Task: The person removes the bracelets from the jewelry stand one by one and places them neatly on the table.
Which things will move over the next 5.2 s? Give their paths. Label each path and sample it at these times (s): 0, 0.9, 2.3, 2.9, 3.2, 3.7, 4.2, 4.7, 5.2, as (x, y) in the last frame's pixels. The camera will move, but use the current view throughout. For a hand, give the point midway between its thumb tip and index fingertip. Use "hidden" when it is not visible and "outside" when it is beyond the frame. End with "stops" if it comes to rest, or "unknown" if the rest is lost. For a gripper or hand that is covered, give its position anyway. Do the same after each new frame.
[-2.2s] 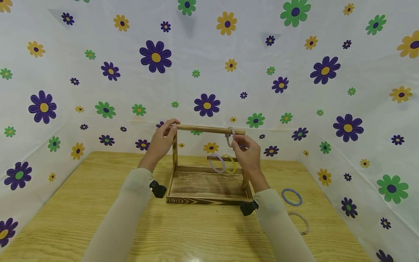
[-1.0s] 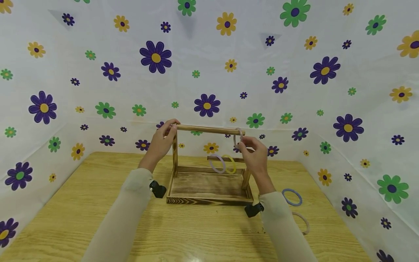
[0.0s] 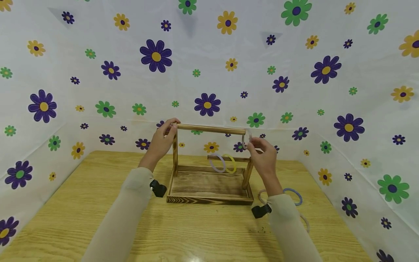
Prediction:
pinkish-brown bracelet: (247, 140) (256, 142) (268, 157) (267, 167) (266, 172) (265, 176) (263, 187) (266, 196) (265, 206)
right hand: (249, 142) (259, 145) (272, 158) (273, 165) (272, 167) (272, 170) (268, 178) (268, 185) (266, 194)

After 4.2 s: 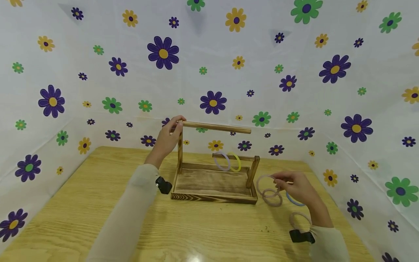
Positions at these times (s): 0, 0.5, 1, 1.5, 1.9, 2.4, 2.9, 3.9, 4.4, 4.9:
pinkish-brown bracelet: (268, 186) (270, 195) (269, 206) (269, 211) (269, 216) (270, 218) (270, 220) stops
right hand: (272, 177) (272, 184) (270, 193) (268, 199) (268, 202) (269, 206) (268, 209) stops

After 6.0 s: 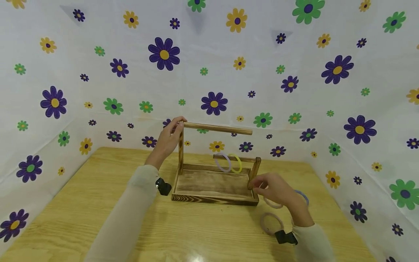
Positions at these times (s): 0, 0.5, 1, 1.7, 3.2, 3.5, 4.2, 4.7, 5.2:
lavender bracelet: (223, 162) (223, 162) (223, 162) (223, 162) (221, 162) (217, 164) (210, 166) (212, 172) (218, 181)
right hand: (251, 186) (239, 169) (230, 164) (229, 162) (225, 159) (223, 158) (218, 159) (219, 164) (224, 172)

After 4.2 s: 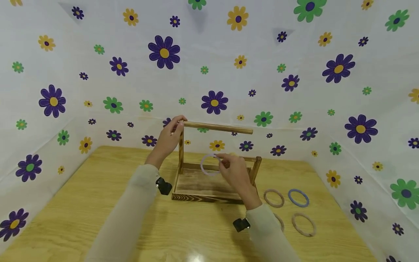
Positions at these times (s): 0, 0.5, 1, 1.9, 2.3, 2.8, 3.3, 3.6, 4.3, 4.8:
lavender bracelet: (211, 165) (213, 172) (219, 181) (225, 189) (229, 193) (232, 199) (237, 203) (238, 206) (240, 211) (242, 215)
right hand: (218, 158) (220, 164) (225, 171) (230, 179) (233, 182) (236, 187) (240, 191) (241, 194) (242, 198) (243, 203)

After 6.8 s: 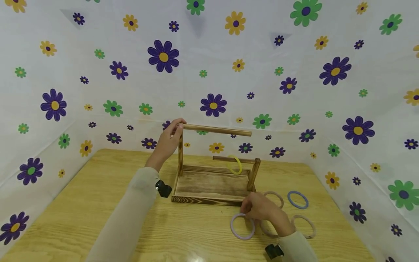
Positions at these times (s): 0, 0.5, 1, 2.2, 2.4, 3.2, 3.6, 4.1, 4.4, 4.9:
yellow bracelet: (234, 165) (234, 165) (234, 165) (234, 165) (234, 165) (234, 165) (233, 166) (230, 166) (225, 166) (219, 165)
right hand: (244, 214) (244, 213) (244, 214) (244, 176) (244, 166) (238, 161) (238, 161) (236, 160) (232, 160) (226, 159)

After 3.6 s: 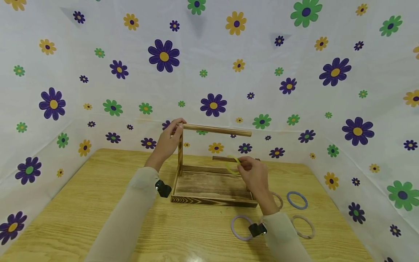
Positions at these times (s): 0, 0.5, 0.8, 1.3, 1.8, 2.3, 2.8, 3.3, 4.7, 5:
yellow bracelet: (233, 166) (230, 166) (225, 166) (219, 165) (210, 165) (207, 176) (211, 192) (213, 204) (210, 222) (209, 223)
right hand: (238, 161) (236, 160) (232, 160) (226, 159) (217, 159) (215, 167) (217, 181) (218, 192) (215, 206) (214, 207)

